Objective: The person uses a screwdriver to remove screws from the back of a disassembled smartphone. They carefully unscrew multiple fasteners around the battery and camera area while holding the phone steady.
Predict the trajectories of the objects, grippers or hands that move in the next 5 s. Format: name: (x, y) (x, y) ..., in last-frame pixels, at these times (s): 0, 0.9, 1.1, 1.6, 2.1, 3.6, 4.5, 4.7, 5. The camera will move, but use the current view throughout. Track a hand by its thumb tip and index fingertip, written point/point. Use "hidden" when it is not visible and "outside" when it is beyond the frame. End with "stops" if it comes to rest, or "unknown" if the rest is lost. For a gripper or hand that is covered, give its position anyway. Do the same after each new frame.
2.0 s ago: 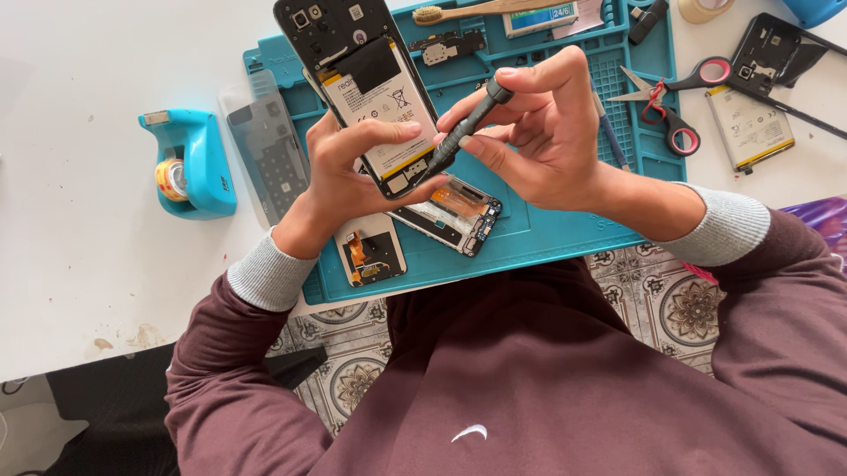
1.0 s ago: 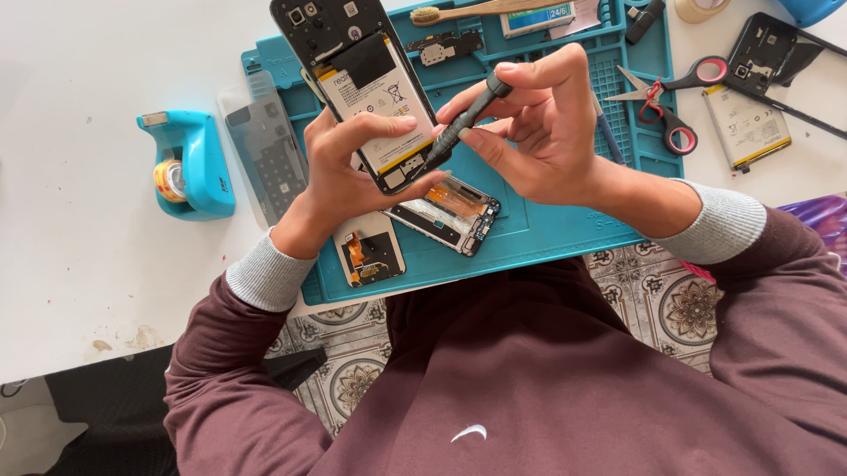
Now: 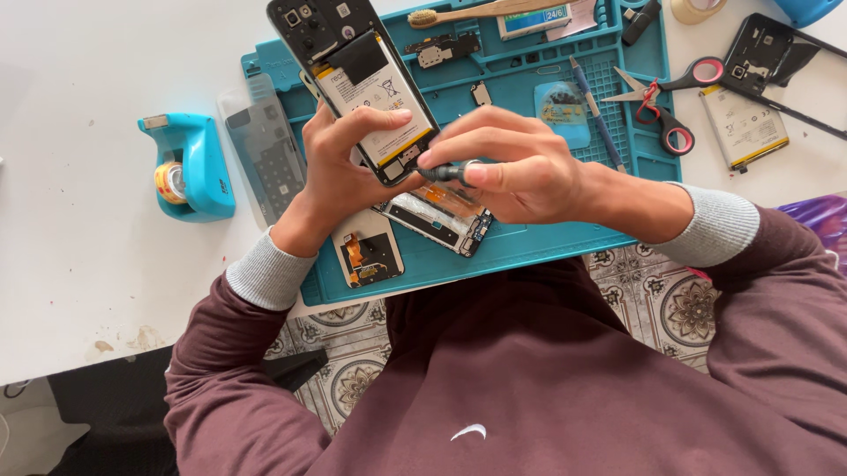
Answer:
opened black smartphone with exposed battery: (355, 82) (363, 82) (363, 84) (371, 85) (329, 64) (325, 64) (388, 88) (372, 80) (395, 93)
dark gray precision screwdriver: (450, 172) (453, 178) (450, 179) (448, 175) (464, 122) (472, 77) (459, 116) (458, 112) (452, 123)
left hand: (431, 167)/(407, 121) (429, 168)/(411, 121) (429, 170)/(411, 124) (432, 171)/(418, 131) (415, 137)/(377, 93) (415, 137)/(374, 94) (444, 185)/(421, 135) (439, 172)/(413, 122) (448, 192)/(426, 142)
right hand: (446, 179)/(460, 164) (442, 200)/(474, 181) (434, 200)/(470, 180) (438, 192)/(462, 165) (465, 130)/(486, 107) (465, 94)/(502, 34) (462, 126)/(497, 72) (466, 113)/(505, 65) (458, 133)/(489, 82)

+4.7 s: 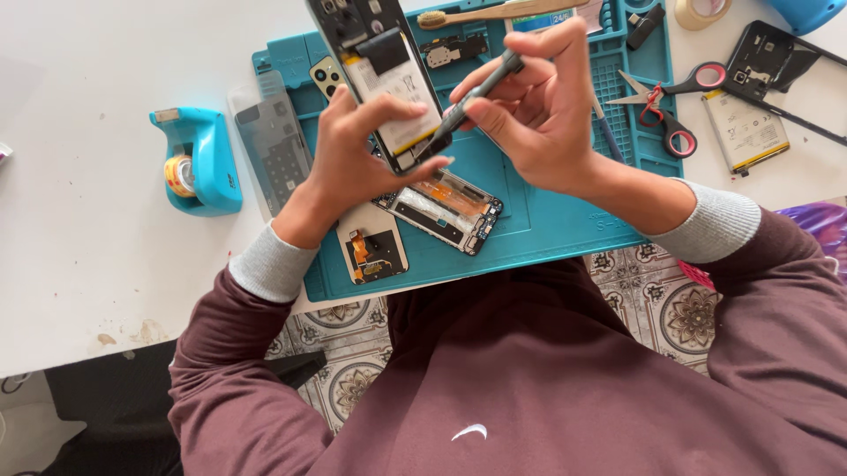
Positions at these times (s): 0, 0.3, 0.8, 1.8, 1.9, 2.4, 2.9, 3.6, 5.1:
opened black smartphone with exposed battery: (383, 74) (405, 87) (404, 87) (422, 98) (423, 97) (420, 96) (416, 95) (418, 96) (408, 87)
dark gray precision screwdriver: (467, 106) (461, 117) (458, 119) (464, 119) (469, 119) (465, 123) (465, 122) (471, 133) (462, 170)
left hand: (446, 167)/(422, 117) (455, 186)/(434, 136) (454, 185)/(433, 133) (465, 199)/(444, 143) (468, 198)/(447, 142) (468, 196)/(447, 139) (467, 193)/(443, 135) (468, 186)/(444, 130) (453, 175)/(436, 118)
right hand: (475, 107)/(514, 60) (466, 126)/(498, 77) (465, 124)/(492, 70) (470, 121)/(496, 65) (474, 123)/(502, 66) (474, 124)/(506, 70) (472, 124)/(504, 73) (486, 141)/(516, 97) (454, 189)/(473, 161)

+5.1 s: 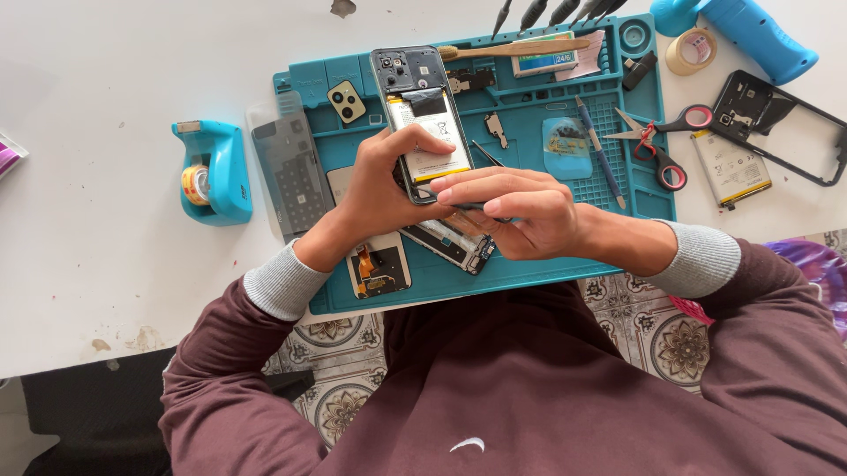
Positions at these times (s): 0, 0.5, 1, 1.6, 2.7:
dark gray precision screwdriver: (471, 205) (466, 197) (476, 148) (480, 143) (475, 162)
left hand: (459, 205)/(447, 153) (462, 210)/(451, 149) (445, 174)/(437, 156) (430, 149)/(427, 163) (404, 137)/(409, 171)
right hand: (462, 221)/(483, 199) (468, 208)/(485, 185) (484, 157)/(512, 121) (486, 150)/(515, 112) (483, 169)/(515, 140)

